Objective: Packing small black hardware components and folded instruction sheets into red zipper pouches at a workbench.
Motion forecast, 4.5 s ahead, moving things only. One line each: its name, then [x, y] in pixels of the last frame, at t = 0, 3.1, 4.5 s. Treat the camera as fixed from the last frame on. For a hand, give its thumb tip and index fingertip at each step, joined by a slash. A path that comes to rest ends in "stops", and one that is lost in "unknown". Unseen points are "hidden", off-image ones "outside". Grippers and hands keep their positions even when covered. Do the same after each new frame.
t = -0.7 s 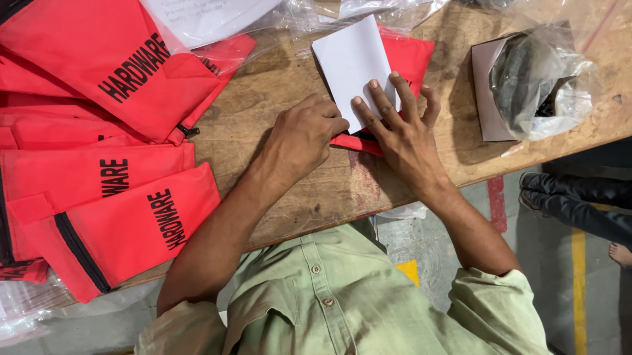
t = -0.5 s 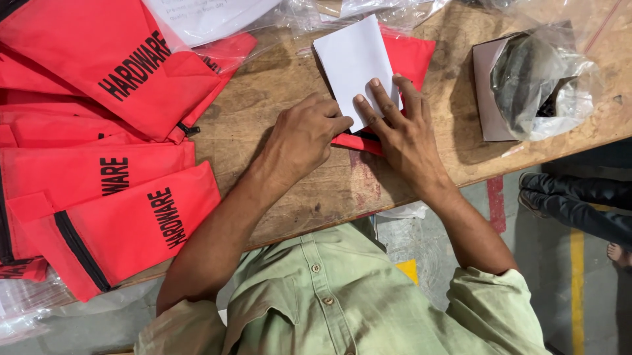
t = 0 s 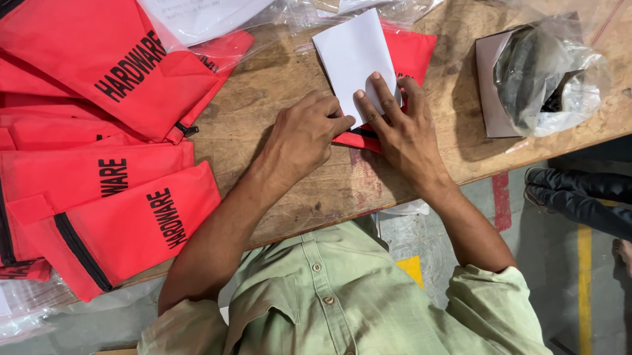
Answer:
folded white instruction sheet: [355, 66] hidden [462, 115]
left hand: [329, 131]/[351, 122] [287, 164]/[287, 151] [370, 149]/[368, 141]

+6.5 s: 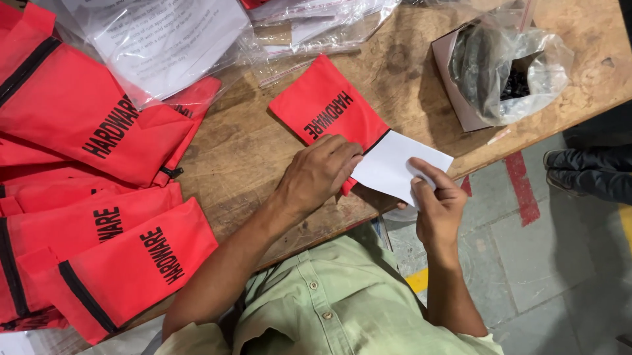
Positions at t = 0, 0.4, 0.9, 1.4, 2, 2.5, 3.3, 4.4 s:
folded white instruction sheet: [402, 168] [409, 158] [384, 158] [376, 153] hidden hidden [369, 154] [369, 154]
red HARDWARE zipper pouch: [331, 120] [333, 116] [311, 126] [322, 123] [341, 127] [337, 140] [349, 135] [330, 130]
left hand: [357, 161]/[355, 150] [352, 167]/[358, 148] [358, 143]/[353, 133] [366, 142]/[364, 130] [376, 158]/[377, 141] [374, 166]/[377, 148] [377, 153]/[378, 135] [349, 143]/[348, 125]
right hand: [420, 179]/[417, 160] [421, 171]/[426, 151] [388, 172]/[390, 150] [383, 168]/[409, 127] [376, 164]/[402, 125] [378, 167]/[399, 136] outside outside

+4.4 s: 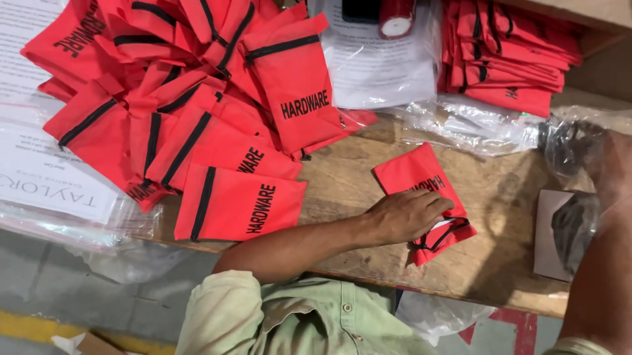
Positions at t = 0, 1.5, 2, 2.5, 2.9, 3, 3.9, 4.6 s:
left hand: [436, 220]/[445, 206] [452, 226]/[458, 213] [452, 221]/[460, 203] [450, 223]/[455, 218] [451, 237]/[457, 231] [451, 239]/[457, 232] [446, 179]/[469, 195] [411, 164]/[444, 182]
right hand: [591, 143]/[591, 137] [529, 282]/[532, 280] [448, 225]/[453, 219] [577, 289]/[585, 279] [559, 284]/[576, 257] [565, 289]/[569, 266] [599, 258]/[597, 248] [450, 192]/[446, 181]

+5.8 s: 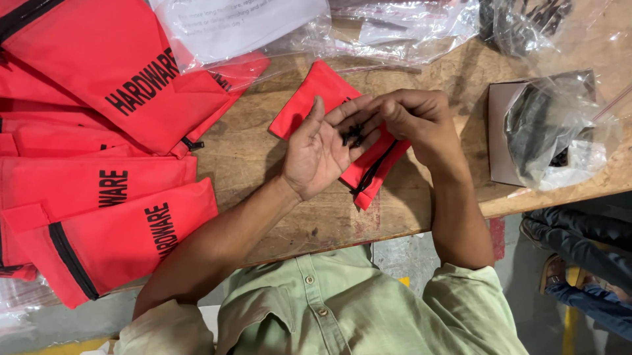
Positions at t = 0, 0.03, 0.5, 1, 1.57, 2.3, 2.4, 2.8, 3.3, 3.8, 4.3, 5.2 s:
handful of small black screws: [354, 134] [354, 135] [350, 134] [350, 135] [354, 126] [341, 124] [336, 125] [337, 126] [336, 127] [339, 122] [341, 121] [348, 121]
left hand: [315, 98]/[370, 100] [316, 99]/[370, 101] [313, 100]/[367, 101] [311, 103]/[362, 106] [324, 91]/[369, 90] [305, 99]/[348, 95] [301, 100]/[346, 92] [301, 98]/[350, 91] [298, 99]/[348, 91] [298, 99]/[349, 90] [300, 101]/[350, 94] [308, 98]/[358, 92]
right hand: [392, 102]/[375, 102] [388, 104]/[372, 101] [400, 93]/[389, 61] [385, 123]/[367, 95] [572, 126]/[573, 96] [360, 131]/[340, 103] [354, 130]/[336, 108] [348, 120]/[341, 102] [355, 107]/[346, 92] [364, 106]/[351, 92] [363, 111]/[353, 87] [371, 105]/[367, 94]

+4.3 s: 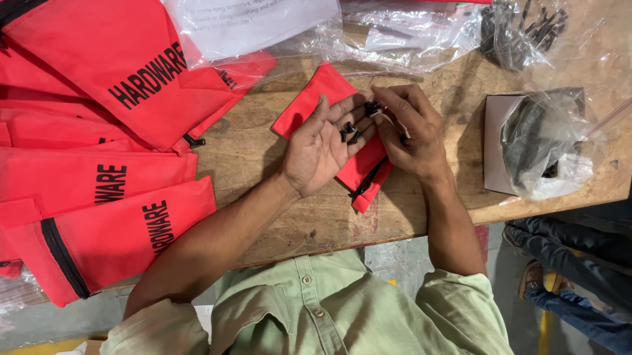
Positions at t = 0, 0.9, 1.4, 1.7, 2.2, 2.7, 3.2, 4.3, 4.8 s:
red HARDWARE zipper pouch: [340, 134] [340, 134] [340, 134] [340, 134] [340, 134] [330, 104] [367, 125] [337, 112] [344, 101]
handful of small black screws: [357, 122] [365, 123] [364, 120] [363, 123] [389, 140] [413, 156] hidden hidden hidden
left hand: [320, 97]/[369, 96] [329, 95]/[377, 95] [328, 94]/[376, 94] [328, 95]/[376, 95] [356, 98]/[396, 102] [361, 141]/[359, 118] [387, 155]/[401, 137] [350, 157]/[363, 117] [326, 131]/[357, 116]
right hand: [380, 115]/[375, 90] [388, 110]/[386, 99] [406, 107]/[395, 89] [420, 94]/[419, 76] [394, 104]/[369, 91] [451, 146]/[413, 134] [431, 137]/[389, 134] [351, 181]/[349, 163] [354, 154]/[358, 149]

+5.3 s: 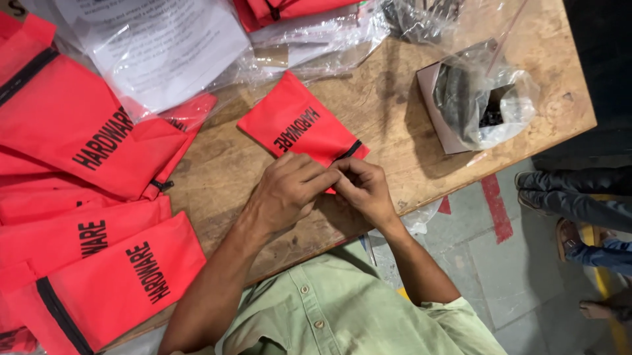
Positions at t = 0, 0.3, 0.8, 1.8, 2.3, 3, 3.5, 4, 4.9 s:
red HARDWARE zipper pouch: [303, 130] [305, 132] [339, 150] [151, 190] stops
red HARDWARE zipper pouch: hidden hidden hidden hidden hidden hidden [401, 60] [391, 76] [391, 76]
left hand: [316, 191]/[337, 173] [314, 195]/[332, 178] [322, 193]/[316, 188] [355, 236]/[362, 225] [379, 219]/[384, 211] [387, 195]/[389, 183] [384, 193]/[388, 183] [375, 206]/[390, 193] [380, 195]/[375, 191]
right hand: [336, 176]/[331, 173] [357, 148]/[358, 147] [369, 155]/[376, 148] [395, 180]/[392, 163] [616, 106]/[616, 95] unknown

